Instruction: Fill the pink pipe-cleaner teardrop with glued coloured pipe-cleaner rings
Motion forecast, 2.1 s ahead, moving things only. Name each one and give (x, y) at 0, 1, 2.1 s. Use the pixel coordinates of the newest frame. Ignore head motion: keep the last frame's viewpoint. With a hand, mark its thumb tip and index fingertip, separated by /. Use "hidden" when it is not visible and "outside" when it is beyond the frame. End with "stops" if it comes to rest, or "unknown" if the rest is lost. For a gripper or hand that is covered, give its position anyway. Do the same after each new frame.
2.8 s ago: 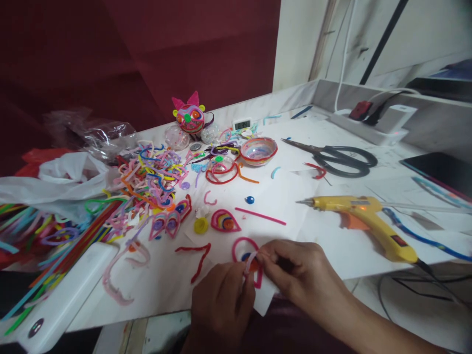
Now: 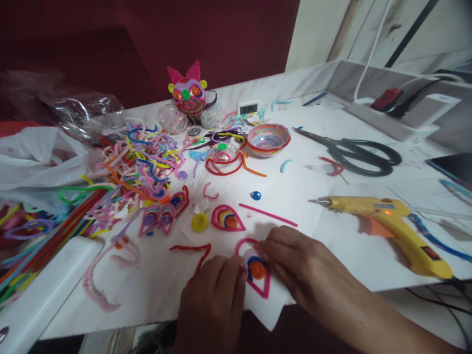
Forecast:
right hand: (269, 255)/(261, 267) (278, 260)/(269, 273) (274, 266)/(265, 275)

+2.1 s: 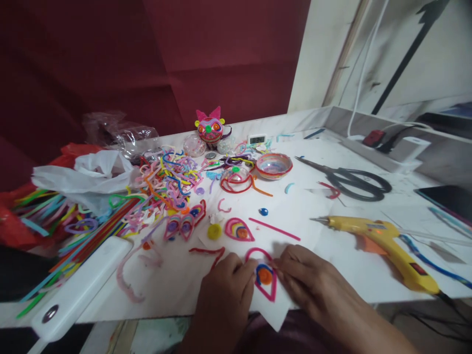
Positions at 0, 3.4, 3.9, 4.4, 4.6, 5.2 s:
cream pipe cleaner: hidden (106, 176) (95, 168) (126, 185) (124, 198) (121, 214)
bent green pipe cleaner: (118, 201) (122, 173) (92, 160) (135, 193) (131, 202) hidden
left hand: (249, 274)/(259, 263) (107, 175)/(101, 173) (98, 162)/(93, 161) (124, 183)/(119, 182) (119, 194)/(114, 194) (114, 212)/(110, 214)

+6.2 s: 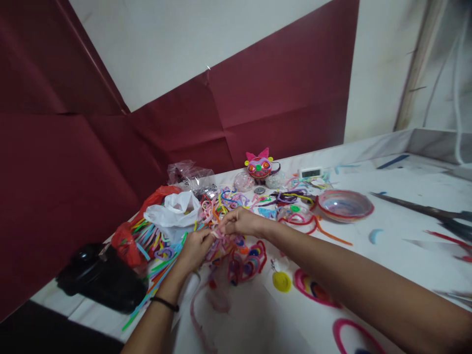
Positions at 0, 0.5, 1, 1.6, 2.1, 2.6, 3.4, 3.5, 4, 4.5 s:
cream pipe cleaner: (215, 234) (215, 235) (208, 235) (206, 235) (204, 233) (200, 232) (193, 231) (198, 232) (192, 246) (202, 237)
left hand: (219, 239)/(215, 236) (217, 240)/(213, 240) (201, 237)/(199, 242) (200, 241)/(195, 240) (196, 243)/(192, 239) (187, 242)/(182, 240) (181, 237)/(185, 235) (185, 236)/(189, 234) (180, 241)/(180, 244) (199, 239)/(201, 252)
right hand: (216, 229)/(215, 226) (215, 239)/(214, 231) (218, 238)/(217, 233) (214, 240)/(213, 231) (221, 238)/(220, 228) (222, 237)/(221, 228) (214, 232)/(212, 222) (211, 236)/(208, 224) (224, 229)/(223, 219) (210, 238)/(209, 228)

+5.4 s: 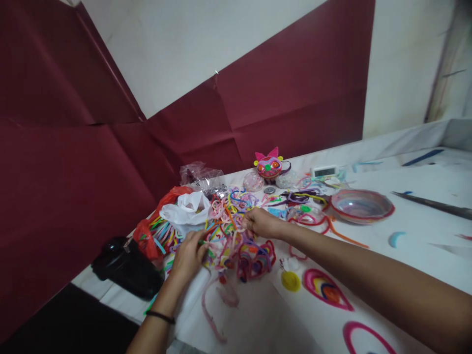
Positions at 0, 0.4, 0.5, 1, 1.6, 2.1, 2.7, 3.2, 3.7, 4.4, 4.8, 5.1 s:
cream pipe cleaner: (210, 234) (211, 239) (208, 235) (209, 227) (215, 224) (213, 216) (228, 222) (240, 209) (334, 291) (417, 325) (405, 335) outside
bent green pipe cleaner: hidden hidden hidden (207, 233) (233, 243) (221, 221) (228, 229) hidden hidden hidden hidden hidden
left hand: (208, 244)/(210, 236) (209, 241)/(207, 240) (205, 236)/(204, 236) (203, 227)/(206, 230) (202, 221)/(204, 225) (198, 212)/(196, 217) (221, 227)/(221, 221) (236, 214)/(240, 218) (334, 281)/(327, 299) (388, 323)/(393, 319) (391, 342)/(393, 333) outside/(404, 340)
right hand: (236, 230)/(237, 225) (236, 233)/(236, 227) (233, 233)/(233, 227) (211, 231)/(212, 224) (223, 230)/(222, 223) (226, 221)/(225, 213) (235, 227)/(235, 219) (247, 214)/(247, 208) (359, 293)/(363, 313) (411, 324)/(400, 338) outside outside

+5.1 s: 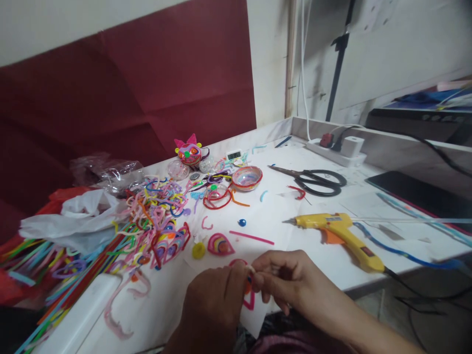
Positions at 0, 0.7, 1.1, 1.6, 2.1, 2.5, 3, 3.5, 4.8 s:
cream pipe cleaner: (250, 268) (256, 278) (257, 282) (255, 301) (253, 293) (253, 292) (252, 299) (243, 283) (237, 275)
left hand: (243, 278)/(244, 265) (249, 292)/(254, 277) (251, 281)/(255, 309) (251, 293)/(256, 323) (251, 286)/(252, 312) (251, 286)/(252, 314) (253, 303)/(255, 326) (237, 288)/(240, 307) (229, 287)/(235, 290)
right hand: (248, 273)/(247, 284) (255, 279)/(261, 295) (255, 287)/(257, 289) (253, 309)/(258, 312) (248, 297)/(256, 307) (253, 295)/(252, 307) (260, 297)/(258, 315) (252, 280)/(253, 299) (252, 273)/(246, 285)

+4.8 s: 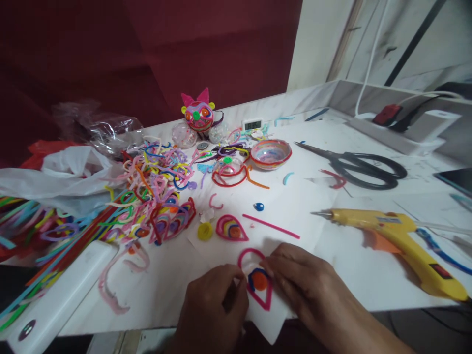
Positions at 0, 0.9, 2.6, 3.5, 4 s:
cream pipe cleaner: (251, 267) (252, 265) (232, 206) (258, 200) (258, 200)
yellow hot glue gun: (392, 226) (392, 226) (392, 226) (441, 177) (363, 204)
left hand: (239, 279)/(246, 283) (240, 284)/(248, 284) (214, 220)/(214, 220) (249, 208)/(245, 217) (245, 209)/(241, 220)
right hand: (272, 270)/(262, 282) (268, 266)/(263, 279) (425, 232)/(403, 222) (459, 211)/(430, 196) (385, 219)/(373, 222)

